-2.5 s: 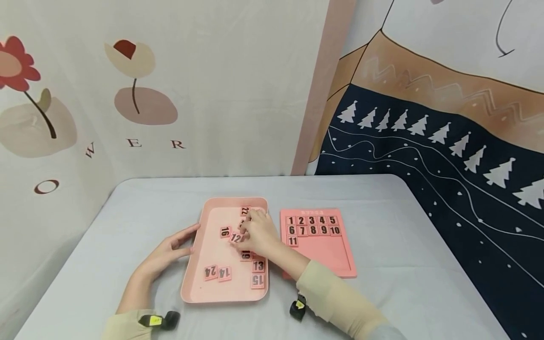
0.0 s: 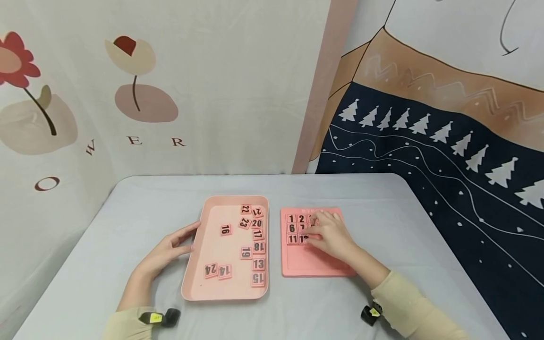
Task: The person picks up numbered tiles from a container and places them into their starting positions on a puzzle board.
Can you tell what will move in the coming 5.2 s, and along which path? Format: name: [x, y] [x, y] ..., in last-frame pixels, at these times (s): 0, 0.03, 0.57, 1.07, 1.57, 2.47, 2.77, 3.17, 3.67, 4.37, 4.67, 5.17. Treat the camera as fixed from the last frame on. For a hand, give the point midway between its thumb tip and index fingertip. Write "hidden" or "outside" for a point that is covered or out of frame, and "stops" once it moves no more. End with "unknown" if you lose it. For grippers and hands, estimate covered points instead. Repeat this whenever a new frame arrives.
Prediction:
pink number 13 tile: [258, 264] [258, 264] [258, 264] [258, 264] [258, 263] [264, 254] [276, 246] [311, 238] [321, 238] [315, 239] stops
right hand: [295, 239] [293, 239] [253, 260] [248, 267] [249, 267] [252, 258] [266, 249] [301, 241] [313, 242] [306, 241] [292, 240] [236, 260]

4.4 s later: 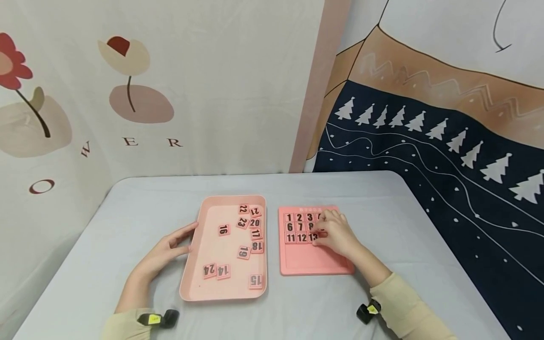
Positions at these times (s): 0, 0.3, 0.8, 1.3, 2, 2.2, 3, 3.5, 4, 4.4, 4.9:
pink number 14 tile: [223, 271] [223, 271] [223, 271] [223, 272] [225, 274] [224, 276] [268, 242] [310, 231] [328, 234] [327, 237] [324, 238]
right hand: [304, 239] [290, 239] [234, 260] [215, 275] [217, 276] [219, 278] [262, 246] [302, 236] [320, 240] stops

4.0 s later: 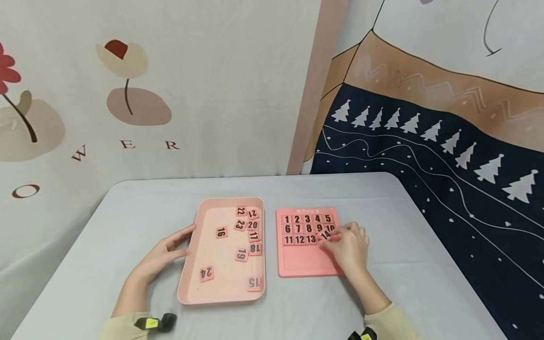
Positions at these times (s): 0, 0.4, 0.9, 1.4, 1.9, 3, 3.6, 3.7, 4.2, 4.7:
right hand: [318, 242] [317, 245] [316, 245] [303, 235] [250, 255] [244, 279] [243, 284] stops

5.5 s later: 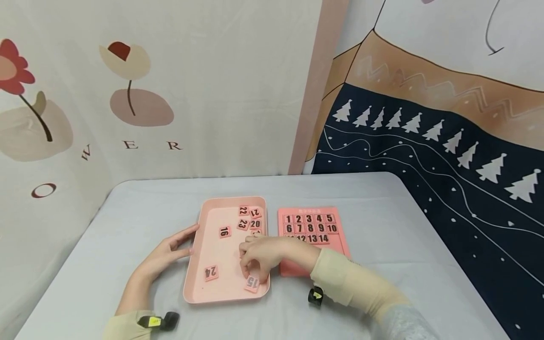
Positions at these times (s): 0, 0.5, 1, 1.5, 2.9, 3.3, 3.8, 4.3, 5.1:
pink number 15 tile: [252, 283] [261, 256] [297, 239] [329, 237] [334, 238] stops
right hand: [248, 282] [258, 260] [293, 245] [324, 246] [330, 242] [309, 232] [268, 236] [233, 233] [219, 234]

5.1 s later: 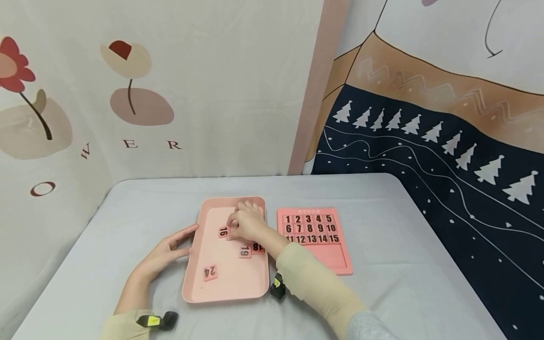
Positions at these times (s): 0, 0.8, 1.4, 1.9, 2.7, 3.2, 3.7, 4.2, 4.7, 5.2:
pink number 16 tile: [224, 232] [249, 237] [283, 245] [294, 251] stops
right hand: [219, 233] [242, 235] [277, 243] [286, 250] [282, 250] [282, 247] [270, 230] [251, 231] [248, 234] [248, 239]

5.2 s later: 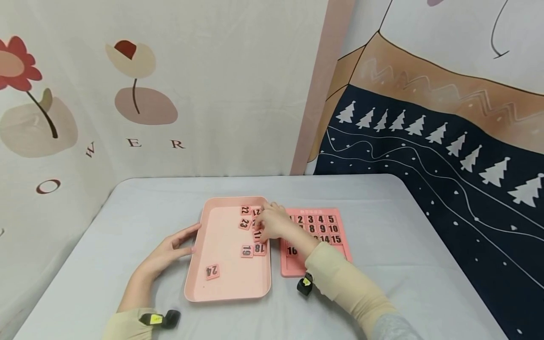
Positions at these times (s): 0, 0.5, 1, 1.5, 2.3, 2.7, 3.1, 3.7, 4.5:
pink number 17 tile: [258, 235] [258, 227] [278, 233] [299, 247] [306, 250] stops
right hand: [250, 238] [249, 231] [268, 237] [289, 249] [296, 253] [296, 253] [295, 250] [286, 238] [248, 243]

